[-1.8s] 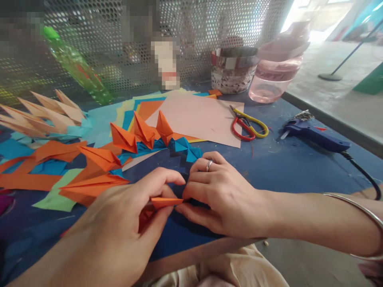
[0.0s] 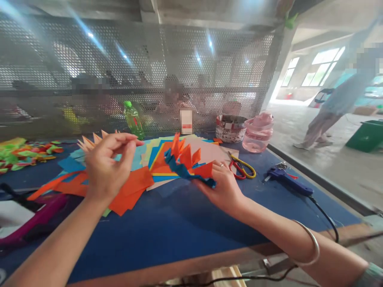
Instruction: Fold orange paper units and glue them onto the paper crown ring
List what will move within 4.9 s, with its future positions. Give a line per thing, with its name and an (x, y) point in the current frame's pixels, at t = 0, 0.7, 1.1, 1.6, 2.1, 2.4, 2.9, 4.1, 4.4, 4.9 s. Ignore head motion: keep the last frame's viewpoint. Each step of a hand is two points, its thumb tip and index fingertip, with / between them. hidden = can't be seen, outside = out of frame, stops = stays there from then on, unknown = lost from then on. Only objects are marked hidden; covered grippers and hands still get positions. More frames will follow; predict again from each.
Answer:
orange and blue paper crown ring: (189, 165) (185, 152) (189, 151) stops
orange paper sheet: (135, 183) (133, 186) (151, 172) (180, 181) (179, 180) (176, 176) (179, 177) stops
left hand: (137, 142)/(136, 138) (140, 179)/(139, 172) (148, 167)/(141, 171) (171, 174)/(169, 171) (179, 182)/(180, 178) (174, 175)/(176, 172) (177, 184)/(175, 187) (180, 178)/(180, 178) stops
right hand: (194, 179)/(196, 179) (189, 169)/(189, 155) (191, 180)/(184, 182) (195, 169)/(191, 168) (190, 178)/(189, 182) (195, 173)/(191, 166) (188, 179)/(191, 180) (189, 171)/(193, 179) (189, 172)/(194, 181) (188, 174)/(194, 181)

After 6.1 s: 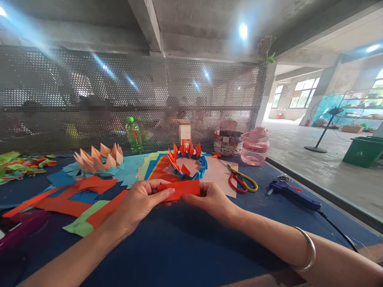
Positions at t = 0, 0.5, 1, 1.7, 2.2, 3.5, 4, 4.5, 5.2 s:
orange paper sheet: (178, 190) (178, 189) (178, 191) (174, 188) (180, 191) (186, 182) (180, 188) (179, 190) (174, 178)
left hand: (179, 190)/(177, 190) (183, 195)/(181, 188) (183, 198)/(177, 186) (178, 197)/(172, 184) (180, 199)/(174, 188) (166, 188)/(161, 182) (179, 194)/(179, 190) (183, 198)/(181, 195) (169, 185)/(165, 184)
right hand: (181, 195)/(180, 197) (182, 198)/(179, 196) (183, 199)/(180, 199) (183, 195)/(180, 191) (182, 197)/(185, 200) (189, 184)/(194, 190) (185, 193)/(189, 196) (183, 201)/(186, 205) (191, 185)/(194, 190)

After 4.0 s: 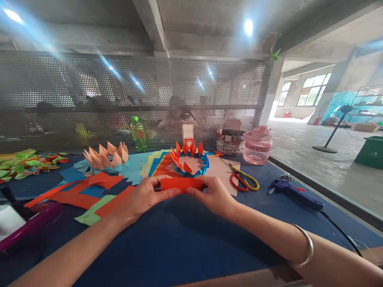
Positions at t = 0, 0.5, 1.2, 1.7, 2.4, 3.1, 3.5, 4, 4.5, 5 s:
orange paper sheet: (181, 184) (180, 186) (176, 175) (183, 184) (183, 188) (179, 190) (180, 182) (183, 183) (183, 181) (182, 180)
left hand: (180, 190)/(180, 186) (184, 194)/(182, 191) (170, 181)/(167, 180) (178, 190)/(173, 191) (175, 187)/(181, 184) (181, 203)/(184, 196) (182, 197)/(183, 187) (187, 200)/(188, 191) (186, 197)/(183, 189) (185, 197)/(183, 190)
right hand: (186, 189)/(190, 192) (184, 196)/(187, 201) (192, 181)/(195, 186) (191, 188)/(191, 172) (195, 187)/(188, 175) (183, 204)/(177, 207) (184, 197)/(184, 196) (187, 195)/(191, 196) (188, 189)/(201, 166) (185, 190)/(183, 194)

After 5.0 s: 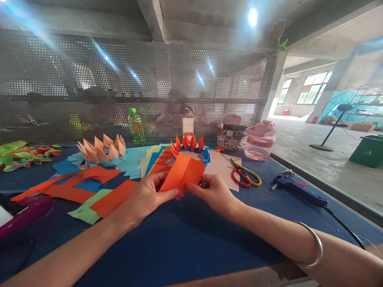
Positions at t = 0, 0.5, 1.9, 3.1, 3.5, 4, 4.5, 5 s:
orange paper sheet: (183, 175) (183, 176) (184, 173) (181, 178) (172, 184) (186, 171) (187, 169) (184, 172)
left hand: (186, 192)/(184, 185) (188, 192)/(185, 198) (188, 191)/(179, 193) (186, 195)/(183, 193) (182, 184)/(181, 181) (174, 169)/(175, 159) (176, 184)/(184, 177) (183, 185)/(181, 190)
right hand: (186, 185)/(183, 189) (187, 185)/(185, 190) (188, 183)/(186, 187) (188, 184)/(192, 191) (181, 193)/(184, 198) (189, 183)/(192, 191) (191, 180)/(191, 188) (189, 186)/(187, 192)

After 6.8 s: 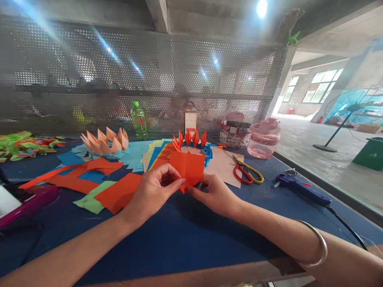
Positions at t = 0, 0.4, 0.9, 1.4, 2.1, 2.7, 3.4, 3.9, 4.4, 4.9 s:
left hand: (186, 179)/(179, 181) (184, 179)/(179, 181) (187, 181)/(180, 179) (189, 180)/(176, 154) (185, 171)/(182, 157) (190, 183)/(187, 183) (190, 185)/(187, 184) (187, 178)/(188, 178) (183, 179)/(181, 182) (176, 168)/(175, 168)
right hand: (187, 188)/(184, 191) (182, 192)/(184, 194) (183, 193)/(184, 194) (182, 194)/(179, 193) (184, 190)/(187, 195) (183, 195)/(184, 197) (183, 192)/(184, 196) (183, 192)/(186, 195) (200, 177)/(193, 165) (189, 186)/(183, 183)

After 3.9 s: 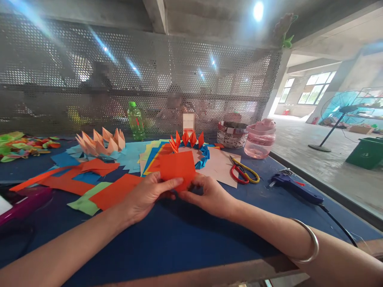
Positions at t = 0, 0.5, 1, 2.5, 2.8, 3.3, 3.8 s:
orange paper sheet: (178, 170) (186, 176) (179, 172) (180, 170) stops
left hand: (184, 179)/(185, 179) (180, 179)/(178, 182) (173, 169)/(172, 168) (185, 182)/(182, 180) (186, 181)/(182, 179) (186, 180)/(183, 180) (187, 183)/(186, 179)
right hand: (180, 192)/(183, 196) (197, 178)/(190, 165) (186, 186)/(180, 183) (187, 181)/(191, 168) (186, 181)/(191, 169) (188, 180)/(191, 170) (190, 179)/(191, 169)

